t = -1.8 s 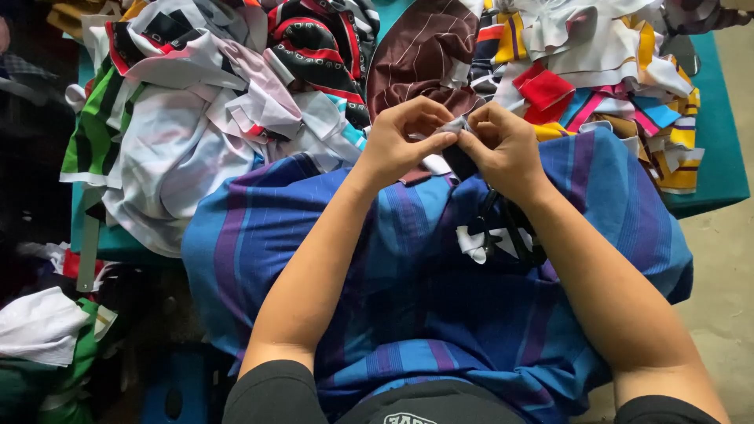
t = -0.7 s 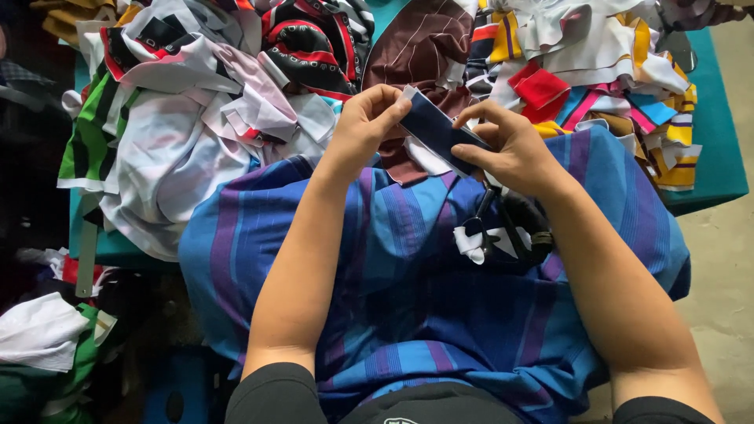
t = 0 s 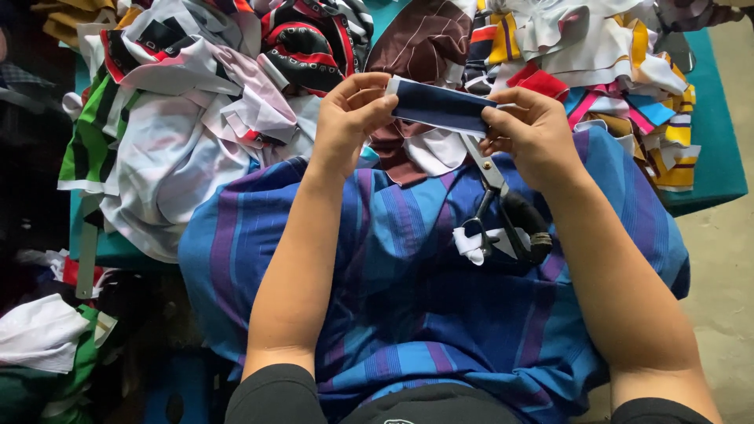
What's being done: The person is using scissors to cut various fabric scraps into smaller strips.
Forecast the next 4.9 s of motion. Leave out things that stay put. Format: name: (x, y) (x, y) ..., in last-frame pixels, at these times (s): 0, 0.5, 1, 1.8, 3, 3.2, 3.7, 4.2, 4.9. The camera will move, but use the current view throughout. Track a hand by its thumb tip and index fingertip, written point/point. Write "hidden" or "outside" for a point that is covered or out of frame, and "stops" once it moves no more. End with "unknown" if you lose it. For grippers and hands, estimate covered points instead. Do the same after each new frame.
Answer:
navy fabric strip with white edge: (441, 106) (451, 115) (451, 121) (447, 145) (434, 138) (436, 142) (448, 158) (450, 154) (441, 151)
left hand: (393, 101)/(388, 81) (409, 115)/(407, 98) (410, 125)/(412, 115) (442, 145)/(441, 133) (432, 146)/(434, 132) (436, 146)/(436, 137) (445, 158)/(448, 144) (441, 146)/(443, 131) (442, 144)/(441, 129)
right hand: (484, 114)/(486, 104) (495, 106)/(492, 99) (489, 111)/(491, 105) (445, 139)/(452, 125) (479, 139)/(471, 126) (496, 154)/(483, 140) (455, 162)/(462, 97) (454, 154)/(450, 134) (446, 161)/(436, 151)

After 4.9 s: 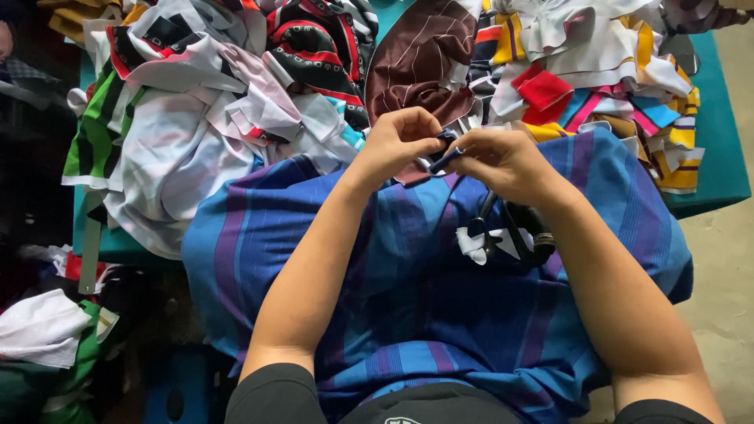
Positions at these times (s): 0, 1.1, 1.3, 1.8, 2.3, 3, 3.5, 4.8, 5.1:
left hand: (446, 144)/(446, 129) (449, 140)/(450, 134) (453, 142)/(457, 140) (456, 150)/(455, 137) (455, 153)/(456, 141) (454, 155)/(455, 144) (452, 153)/(455, 144) (451, 147)/(456, 137) (457, 152)/(460, 139)
right hand: (451, 161)/(440, 150) (453, 151)/(453, 142) (452, 153)/(456, 127) (458, 148)/(457, 135) (457, 156)/(453, 144) stops

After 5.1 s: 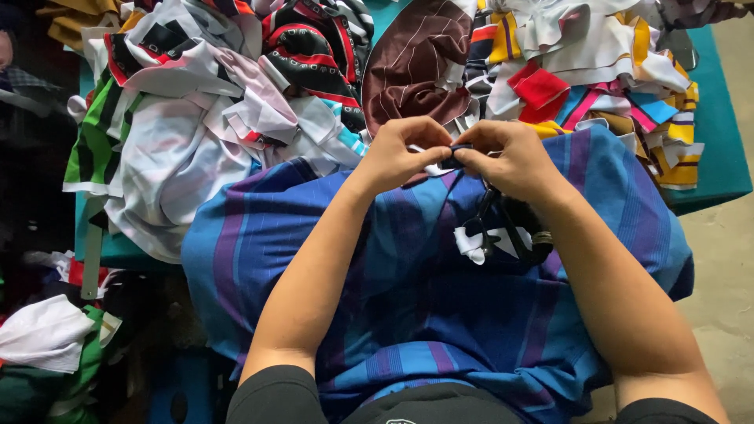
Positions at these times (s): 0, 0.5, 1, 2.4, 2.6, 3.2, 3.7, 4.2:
navy fabric strip with white edge: (455, 157) (532, 94) (708, 49) hidden hidden hidden hidden hidden
large black-handled tailor scissors: (497, 205) (497, 205) (497, 205) (497, 205) (497, 205) (485, 150) (499, 149) (540, 98)
left hand: (453, 152)/(455, 139) (451, 144)/(445, 154) (443, 144)/(443, 146) (427, 148)/(432, 136) (426, 143)/(430, 133) (433, 183)/(422, 165) (399, 118)/(400, 116) (414, 112)/(416, 117)
right hand: (455, 155)/(452, 143) (540, 110)/(541, 89) (700, 63)/(728, 48) outside (493, 74)/(508, 52) (482, 161)/(496, 136) (501, 172)/(506, 139) (519, 115)/(535, 84)

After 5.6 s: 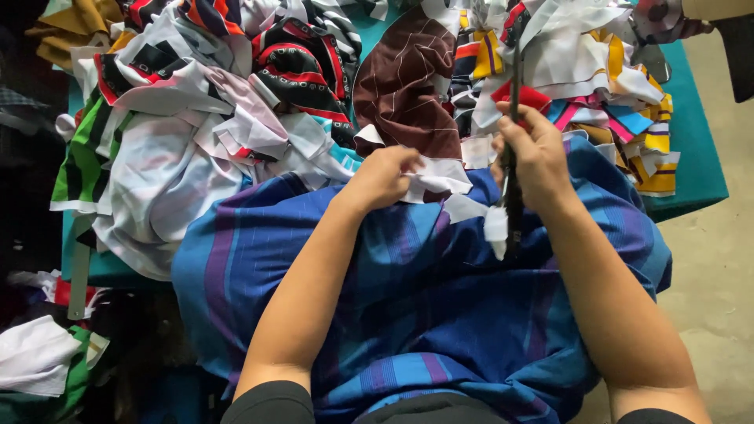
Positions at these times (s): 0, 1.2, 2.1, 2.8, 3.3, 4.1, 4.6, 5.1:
large black-handled tailor scissors: (512, 141) (397, 148) (410, 130) (462, 93) (446, 101) (579, 58) (498, 77) (469, 129)
brown fabric with thin white lines: (408, 97) (400, 82) (400, 82) (404, 92) (403, 96) (433, 103) stops
left hand: (408, 176)/(420, 169) (361, 110)/(377, 126) (351, 97)/(391, 96) (387, 133)/(380, 133) (387, 133)/(389, 134) (405, 143)/(388, 178) (413, 144)/(410, 143) (394, 124)/(386, 100)
right hand: (504, 118)/(497, 106) (453, 184)/(454, 157) (432, 189)/(440, 131) (447, 130)/(470, 96) (448, 147)/(466, 106) (530, 82)/(578, 57) (487, 116)/(484, 116) (458, 209)/(468, 141)

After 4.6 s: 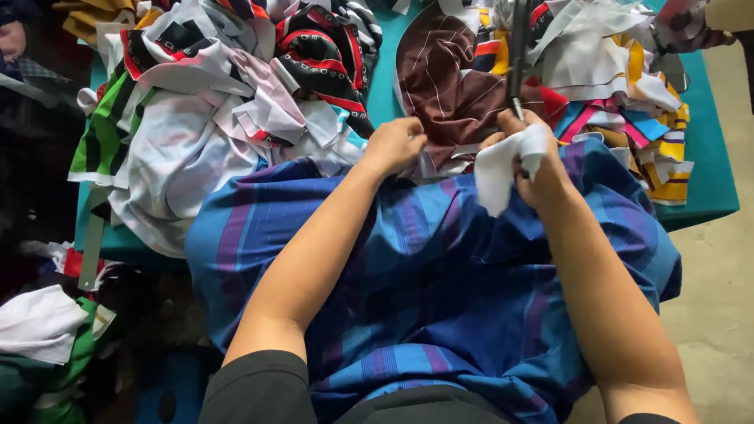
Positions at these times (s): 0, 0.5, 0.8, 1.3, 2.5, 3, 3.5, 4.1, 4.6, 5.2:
large black-handled tailor scissors: (516, 73) (486, 120) (491, 140) (484, 168) (469, 206) (477, 206) (479, 207) (471, 205) (471, 201) (475, 194)
left hand: (426, 138)/(422, 136) (409, 115)/(403, 91) (413, 138)/(435, 137) (411, 136)/(438, 141) (416, 98)/(412, 69) (417, 106)/(409, 61) (419, 102)/(435, 87) (411, 118)/(429, 95) (433, 151)/(455, 108) (397, 128)/(410, 128)
right hand: (502, 112)/(499, 112) (469, 200)/(483, 134) (490, 204)/(491, 160) (491, 229)/(482, 185) (524, 256)/(462, 224) (552, 243)/(471, 223) (540, 244)/(468, 218) (518, 241)/(463, 212) (520, 242)/(462, 223) (510, 254)/(470, 212)

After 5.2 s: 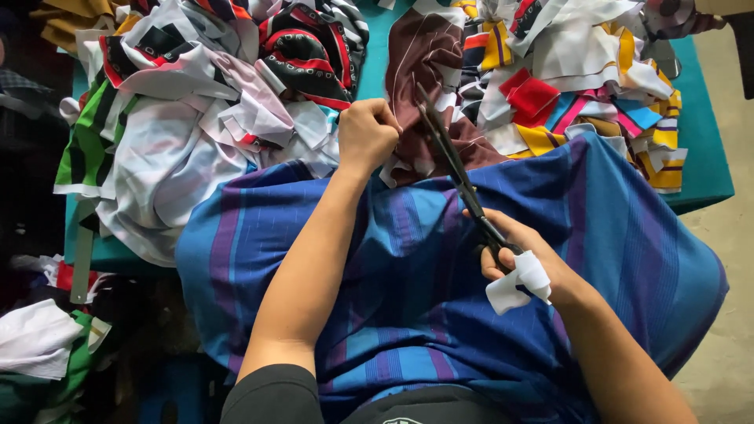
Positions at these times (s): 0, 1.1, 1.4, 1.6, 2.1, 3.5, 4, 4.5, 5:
large black-handled tailor scissors: (468, 194) (533, 172) (546, 174) (569, 69) (480, 99) (475, 187) (456, 176) (442, 171) (442, 172)
brown fabric with thin white lines: (429, 94) (424, 102) (422, 102) (419, 103) (413, 95) (414, 100) stops
left hand: (387, 129)/(400, 129) (393, 164)/(421, 173) (403, 154)/(425, 161) (401, 146)/(431, 143) (408, 118)/(421, 101) (385, 94)/(379, 59) (403, 116)/(391, 59) (415, 132)/(396, 62) (417, 132)/(395, 58)
right hand: (504, 255)/(464, 212) (509, 229)/(535, 187) (541, 233)/(574, 171) (557, 157)/(604, 76) (461, 145)/(471, 118) (558, 219)/(467, 211) (516, 217)/(447, 201) (461, 226)/(432, 200) (452, 240)/(433, 199)

